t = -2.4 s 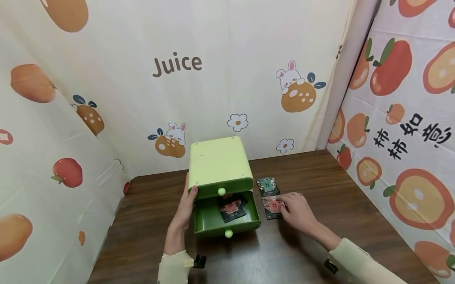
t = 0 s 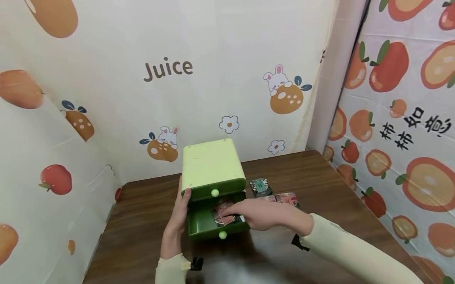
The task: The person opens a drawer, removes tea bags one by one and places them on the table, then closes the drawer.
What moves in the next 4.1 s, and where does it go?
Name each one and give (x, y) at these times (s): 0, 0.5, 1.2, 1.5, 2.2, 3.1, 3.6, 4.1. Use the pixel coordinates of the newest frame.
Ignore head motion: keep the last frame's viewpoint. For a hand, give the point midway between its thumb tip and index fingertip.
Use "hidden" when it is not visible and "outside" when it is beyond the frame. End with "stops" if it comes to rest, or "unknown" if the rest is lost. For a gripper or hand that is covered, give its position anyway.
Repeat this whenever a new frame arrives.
red and black tea bag: (226, 215) (287, 201) (307, 190) (303, 195) (304, 199) stops
right hand: (234, 216) (285, 206) (311, 193) (308, 198) (306, 205) (307, 205) (306, 206) (293, 205)

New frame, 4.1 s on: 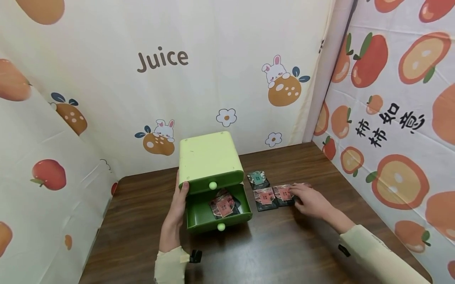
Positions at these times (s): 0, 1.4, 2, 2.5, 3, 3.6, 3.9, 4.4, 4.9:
red and black tea bag: (225, 205) (219, 206) (220, 206) (226, 213) (267, 201) (307, 182) (318, 178) (321, 185) (321, 188)
right hand: (292, 198) (218, 208) (216, 208) (223, 206) (263, 204) (307, 182) (321, 178) (324, 189) (325, 194)

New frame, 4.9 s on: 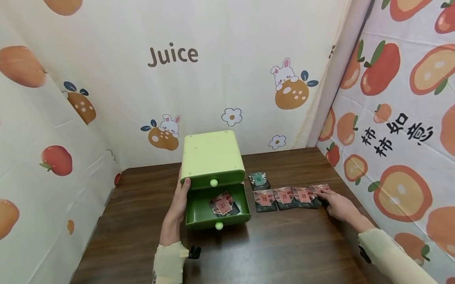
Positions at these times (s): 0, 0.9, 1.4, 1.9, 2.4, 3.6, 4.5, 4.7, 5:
red and black tea bag: (224, 204) (224, 204) (224, 204) (224, 204) (219, 207) (236, 205) (319, 199) (334, 189) (337, 188)
right hand: (326, 201) (327, 202) (296, 194) (239, 202) (218, 213) (231, 202) (321, 201) (338, 189) (343, 188)

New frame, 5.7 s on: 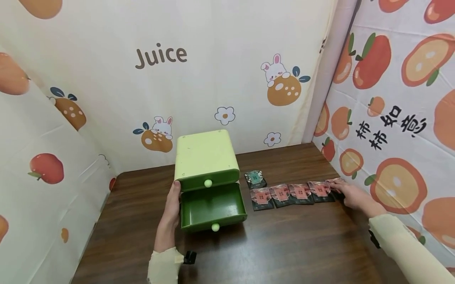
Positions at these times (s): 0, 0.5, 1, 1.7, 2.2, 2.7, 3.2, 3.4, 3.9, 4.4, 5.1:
green drawer with round knob: (213, 211) (213, 211) (213, 211) (213, 211) (214, 211) (212, 208) (212, 197) (211, 193) stops
green drawer with round knob: hidden hidden hidden hidden hidden hidden hidden hidden (199, 206) (211, 204) (211, 204)
right hand: (339, 192) (338, 191) (303, 186) (212, 227) (216, 237) (216, 232) (213, 211) (212, 206) (212, 204) (213, 217) (214, 214)

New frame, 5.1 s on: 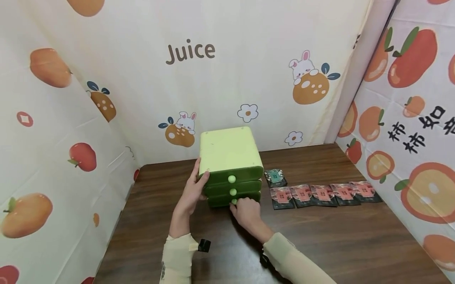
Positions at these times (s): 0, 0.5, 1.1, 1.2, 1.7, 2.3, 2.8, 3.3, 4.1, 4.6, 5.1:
green drawer with round knob: (232, 200) (234, 206) (236, 213) (236, 215) (237, 218) stops
beige and black tea bag: hidden hidden hidden hidden (229, 201) (229, 201) (229, 201) (227, 202) (229, 203) (229, 203) (237, 216)
right hand: (235, 210) (237, 220) (239, 234) (239, 237) (240, 248) (240, 252) (233, 214) (235, 209) (233, 208) (232, 208) (239, 217)

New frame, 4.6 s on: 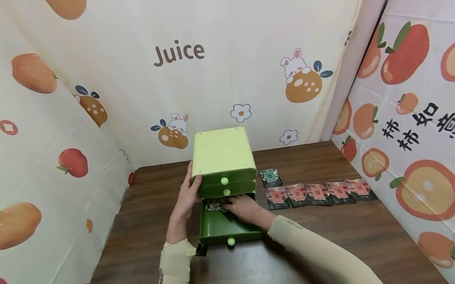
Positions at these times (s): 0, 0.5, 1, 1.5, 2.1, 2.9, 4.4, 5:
beige and black tea bag: (223, 205) (230, 218) (269, 217) (280, 218) (281, 221) (281, 219) (284, 214) (284, 214)
beige and black tea bag: (213, 206) (213, 206) (213, 206) (213, 206) (213, 206) (213, 206) (215, 211) (220, 216)
right hand: (226, 210) (233, 219) (269, 218) (284, 219) (282, 230) (276, 228) (222, 216) (221, 218)

